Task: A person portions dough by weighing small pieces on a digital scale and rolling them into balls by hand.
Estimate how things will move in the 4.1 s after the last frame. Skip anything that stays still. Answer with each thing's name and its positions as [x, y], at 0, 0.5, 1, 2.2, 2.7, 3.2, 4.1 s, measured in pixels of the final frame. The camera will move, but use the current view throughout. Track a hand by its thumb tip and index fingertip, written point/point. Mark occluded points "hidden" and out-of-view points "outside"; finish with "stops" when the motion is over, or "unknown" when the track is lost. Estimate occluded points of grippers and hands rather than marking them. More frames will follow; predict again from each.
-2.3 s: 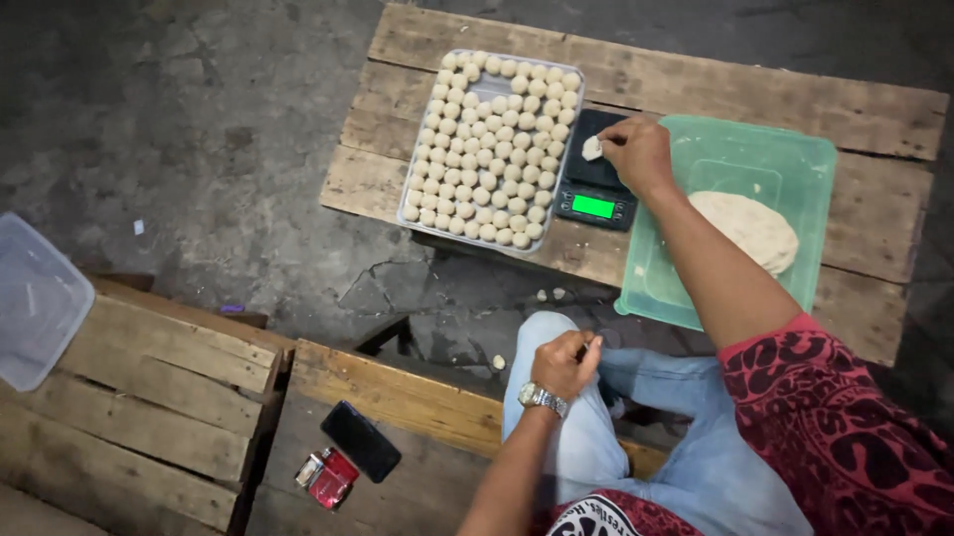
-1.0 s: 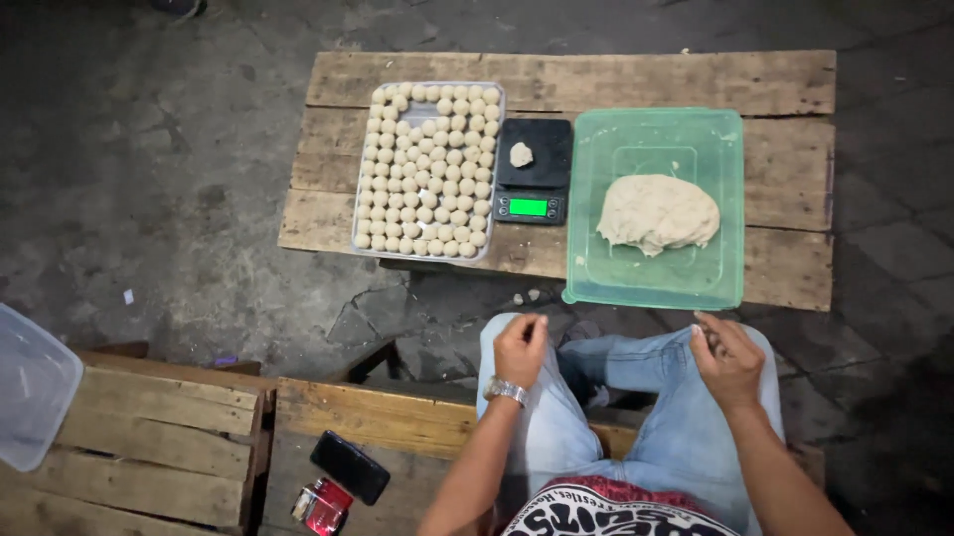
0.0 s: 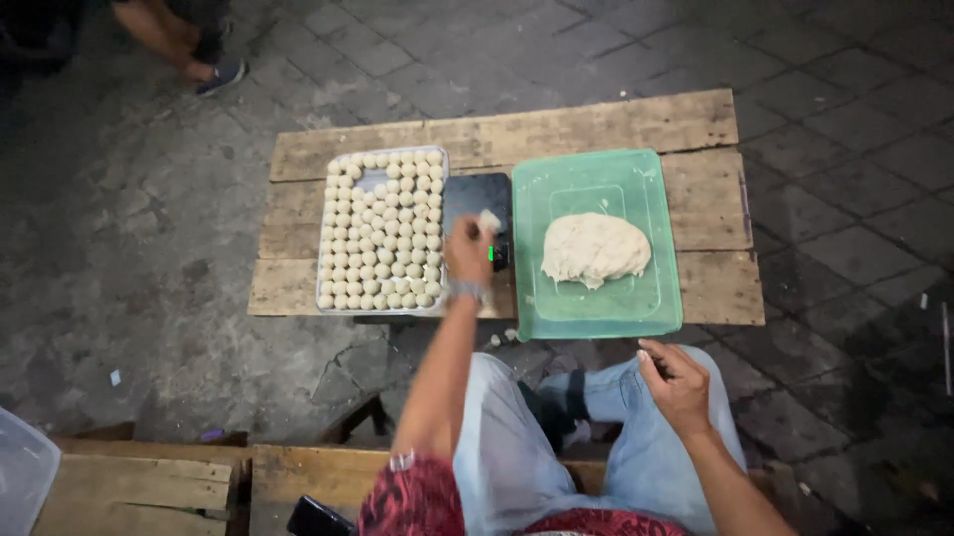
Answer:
small dough ball: [487, 222] [578, 472] [574, 478] [547, 466] [542, 459] hidden hidden
left hand: [488, 231]/[482, 225] [572, 479]/[578, 466] [560, 477]/[555, 456] [551, 455]/[552, 441] [506, 423]/[526, 392] [511, 422]/[550, 388] [474, 393]/[530, 365]
right hand: [644, 355]/[639, 343] [582, 476]/[585, 452] [590, 474]/[587, 460] [560, 485]/[547, 466] [548, 457]/[543, 439] [493, 505]/[475, 447] [472, 512]/[450, 445]

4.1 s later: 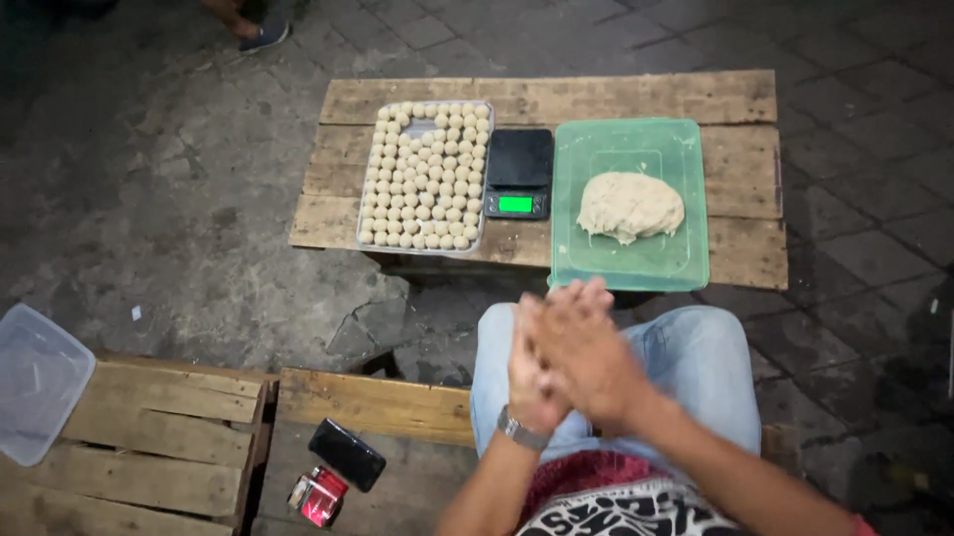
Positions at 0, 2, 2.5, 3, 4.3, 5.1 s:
small dough ball: hidden [427, 147] [408, 119] stops
left hand: [520, 298]/[575, 276] [435, 148]/[421, 146] [412, 126]/[402, 116] [476, 126]/[476, 116] [589, 224]/[590, 211] [587, 262]/[588, 250]
right hand: [526, 374]/[511, 316] [745, 402]/[759, 380] unknown

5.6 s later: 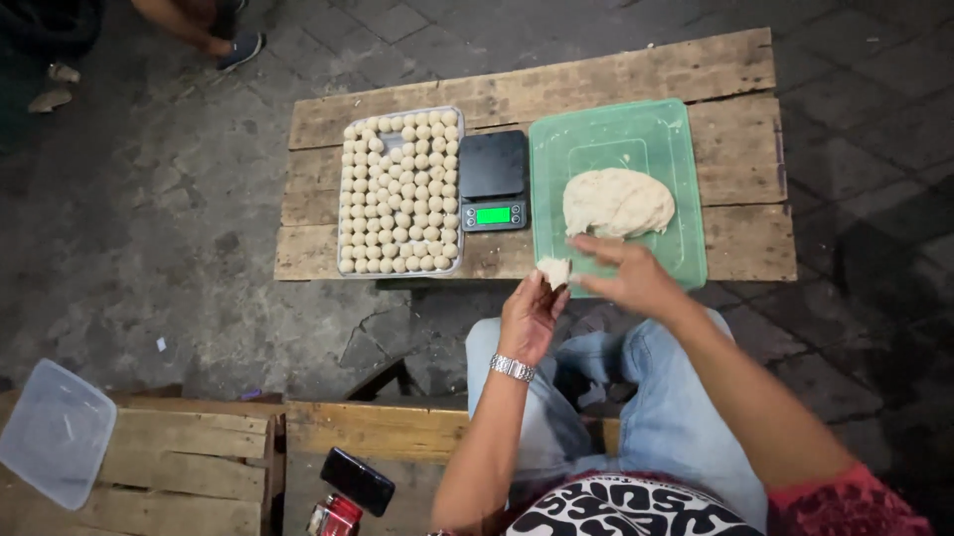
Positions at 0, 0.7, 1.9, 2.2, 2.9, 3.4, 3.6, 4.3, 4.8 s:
small dough ball: [555, 271] [576, 328] [543, 372] [535, 374] [528, 380] [523, 371] [519, 379] [507, 368] [525, 363]
left hand: [544, 275]/[547, 268] [570, 349]/[567, 330] [531, 376]/[523, 353] [531, 395]/[522, 364] [516, 389]/[507, 366] [525, 395]/[511, 368] [514, 394]/[508, 367] [499, 378]/[495, 358] [524, 373]/[518, 352]
right hand: [579, 280]/[571, 241] [583, 328]/[589, 313] [558, 379]/[560, 356] [551, 374]/[552, 359] [537, 382]/[539, 360] [536, 378]/[538, 369] [520, 393]/[524, 355] [520, 386]/[521, 354] [534, 371]/[536, 353]

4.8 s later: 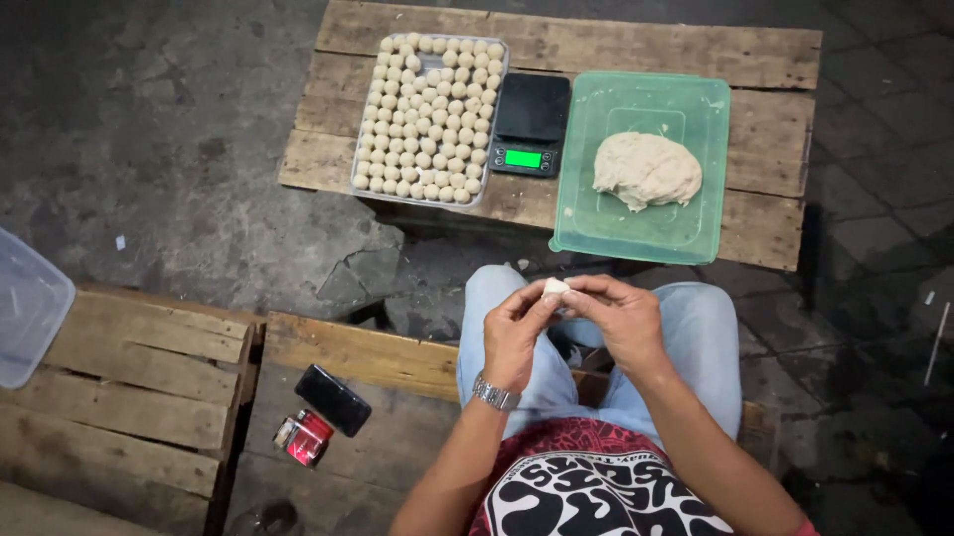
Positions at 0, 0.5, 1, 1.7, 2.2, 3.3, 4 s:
small dough ball: [556, 289] [531, 153] [529, 113] stops
left hand: [555, 297]/[549, 279] [535, 152]/[533, 148] [529, 112]/[526, 108] [531, 253]/[524, 267] [521, 242]/[514, 260] [547, 178]/[546, 170] [600, 194]/[599, 187]
right hand: [567, 295]/[570, 280] [649, 259]/[651, 250] [690, 261]/[691, 253] [693, 261]/[692, 254] [696, 266]/[694, 260] [692, 264]/[691, 258] [649, 215]/[658, 194]

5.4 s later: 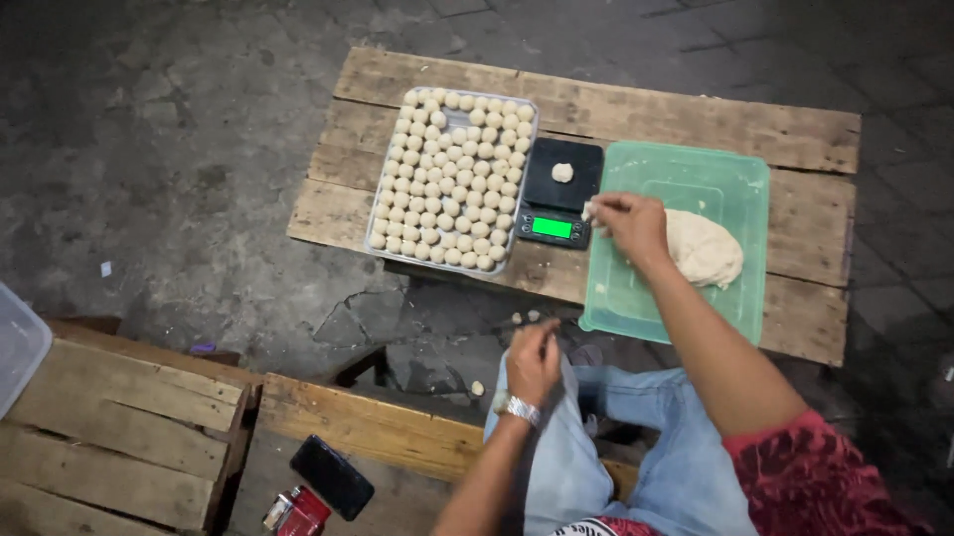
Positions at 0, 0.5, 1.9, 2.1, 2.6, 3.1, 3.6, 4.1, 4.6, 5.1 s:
small dough ball: [562, 173] [562, 173] [562, 173] [562, 174] [567, 159] [586, 326] [607, 403] [609, 400] [579, 384] [601, 411]
tiny pinch of dough: [589, 210] [562, 166] hidden hidden hidden hidden hidden hidden hidden hidden
left hand: [552, 336]/[558, 321] [554, 330]/[559, 321] [567, 329]/[554, 334] [567, 327]/[553, 334] [561, 325]/[550, 330] [594, 342]/[580, 320] [602, 410]/[603, 403] [621, 434]/[620, 413] [590, 408]/[600, 406] [584, 415]/[597, 383]
right hand: [593, 209]/[594, 202] [565, 166]/[567, 162] [597, 198]/[593, 189] [570, 190]/[566, 175] [566, 157]/[568, 151] [607, 329]/[602, 312] [640, 432]/[636, 414] [639, 425]/[643, 402] [629, 441]/[630, 413] [631, 434]/[632, 418]

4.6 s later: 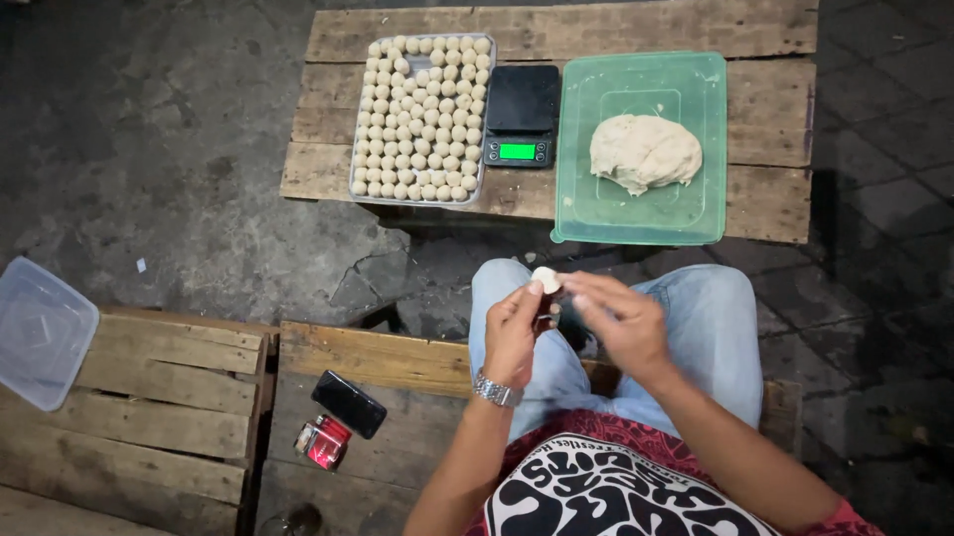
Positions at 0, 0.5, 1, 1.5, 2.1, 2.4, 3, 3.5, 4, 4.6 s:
small dough ball: [546, 280] [564, 299] hidden hidden hidden hidden [524, 291] [489, 246] [414, 52] [402, 42]
left hand: [543, 286]/[555, 286] [534, 289]/[550, 265] [529, 269]/[575, 244] [488, 261]/[533, 225] [521, 271]/[555, 248] [528, 276]/[554, 268] [495, 276]/[533, 249] [493, 252]/[489, 239] [418, 67]/[407, 57] [402, 50]/[400, 44]
right hand: [570, 301]/[568, 276] [578, 302]/[580, 289] [538, 322]/[526, 274] [507, 334]/[485, 279] [495, 322]/[475, 248] [500, 314]/[487, 230] [524, 307]/[525, 275] [587, 294]/[588, 271] [575, 310]/[576, 302] [577, 300]/[577, 293]

